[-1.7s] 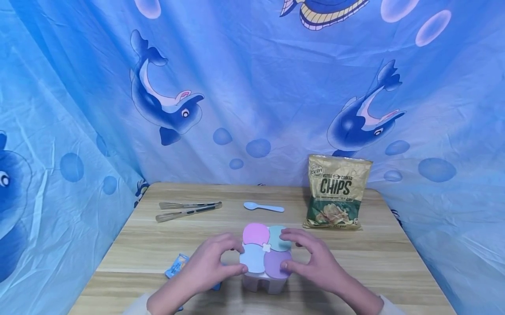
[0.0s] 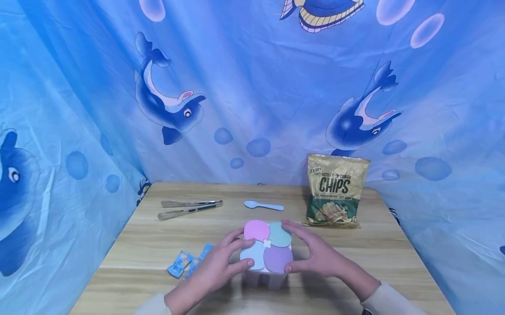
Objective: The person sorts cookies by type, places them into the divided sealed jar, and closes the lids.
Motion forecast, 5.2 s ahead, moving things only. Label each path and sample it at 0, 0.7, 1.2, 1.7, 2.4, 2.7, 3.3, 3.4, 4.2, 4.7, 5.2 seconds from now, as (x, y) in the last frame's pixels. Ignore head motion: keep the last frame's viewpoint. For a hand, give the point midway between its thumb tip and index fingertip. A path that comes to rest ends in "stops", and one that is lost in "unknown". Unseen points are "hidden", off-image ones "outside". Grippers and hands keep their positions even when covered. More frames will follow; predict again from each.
divided jar with four pastel flip lids: (267, 254) (267, 254) (267, 253) (273, 244) stops
left hand: (250, 253) (236, 261) (242, 277) (241, 244) unknown
right hand: (280, 247) (289, 223) (288, 227) (299, 232) (295, 260) (297, 251) (287, 237) stops

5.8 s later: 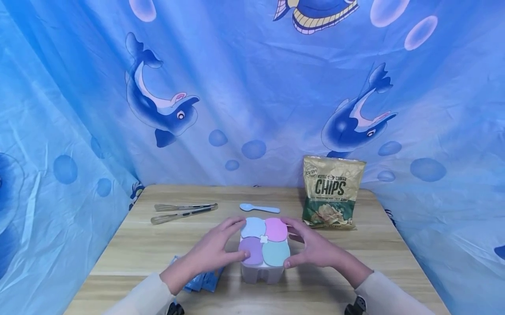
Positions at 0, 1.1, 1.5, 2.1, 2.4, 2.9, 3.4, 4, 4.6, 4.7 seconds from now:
left hand: (244, 237) (232, 247) (231, 268) (229, 249) (230, 232) (235, 220) (237, 239) (244, 250) (243, 247) (243, 245)
right hand: (279, 242) (286, 227) (285, 229) (290, 238) (291, 251) (289, 264) (288, 241) (281, 237) stops

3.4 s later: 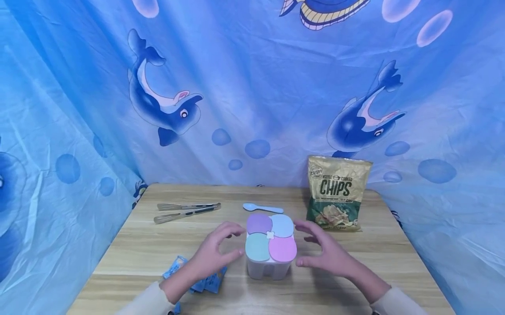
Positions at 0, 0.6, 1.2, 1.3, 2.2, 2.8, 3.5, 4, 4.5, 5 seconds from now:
left hand: (240, 241) (248, 251) (246, 248) (247, 247) (251, 231) (253, 230) (253, 229) (253, 230) (210, 243) (173, 261)
right hand: (292, 243) (286, 239) (285, 240) (285, 241) (285, 241) (284, 237) (269, 246) stops

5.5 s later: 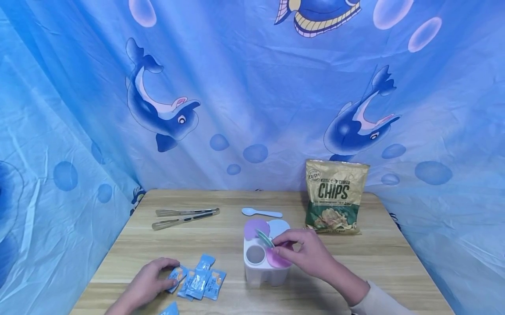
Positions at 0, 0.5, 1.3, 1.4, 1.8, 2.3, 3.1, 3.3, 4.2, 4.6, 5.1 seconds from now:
small blue cookie packet: (176, 278) (175, 278) (187, 258) (197, 251) (237, 243) (256, 252) hidden hidden hidden hidden hidden
left hand: (173, 275) (170, 276) (177, 258) (185, 253) (226, 241) (246, 251) (255, 260) (254, 261) (196, 256) (185, 275) (183, 279)

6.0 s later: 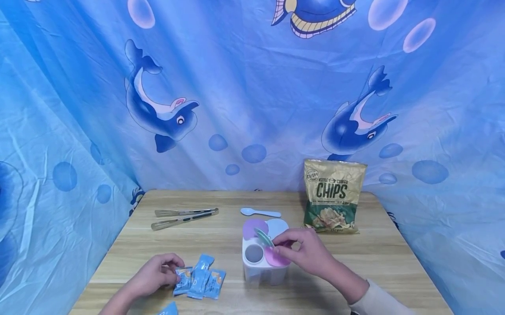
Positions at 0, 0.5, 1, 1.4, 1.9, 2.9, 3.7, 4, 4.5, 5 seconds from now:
small blue cookie packet: (182, 281) (186, 259) (228, 238) (248, 243) (254, 253) hidden hidden hidden hidden hidden
left hand: (175, 278) (180, 251) (214, 239) (236, 242) (244, 251) (252, 259) (223, 238) (203, 248) (198, 262) (197, 265)

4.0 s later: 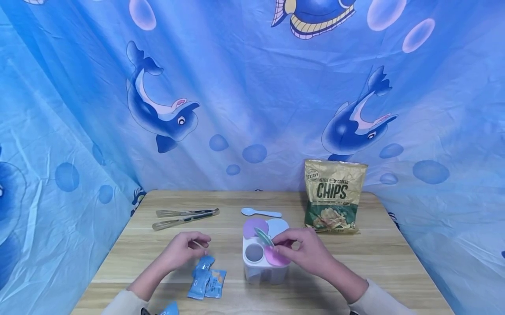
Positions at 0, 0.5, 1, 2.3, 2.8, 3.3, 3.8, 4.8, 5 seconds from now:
small blue cookie packet: (205, 264) (205, 264) (204, 263) (200, 258) (203, 242) (225, 235) (250, 245) (257, 254) (257, 255)
left hand: (204, 248) (199, 262) (198, 265) (192, 255) (194, 238) (215, 233) (240, 245) (252, 254) (254, 257)

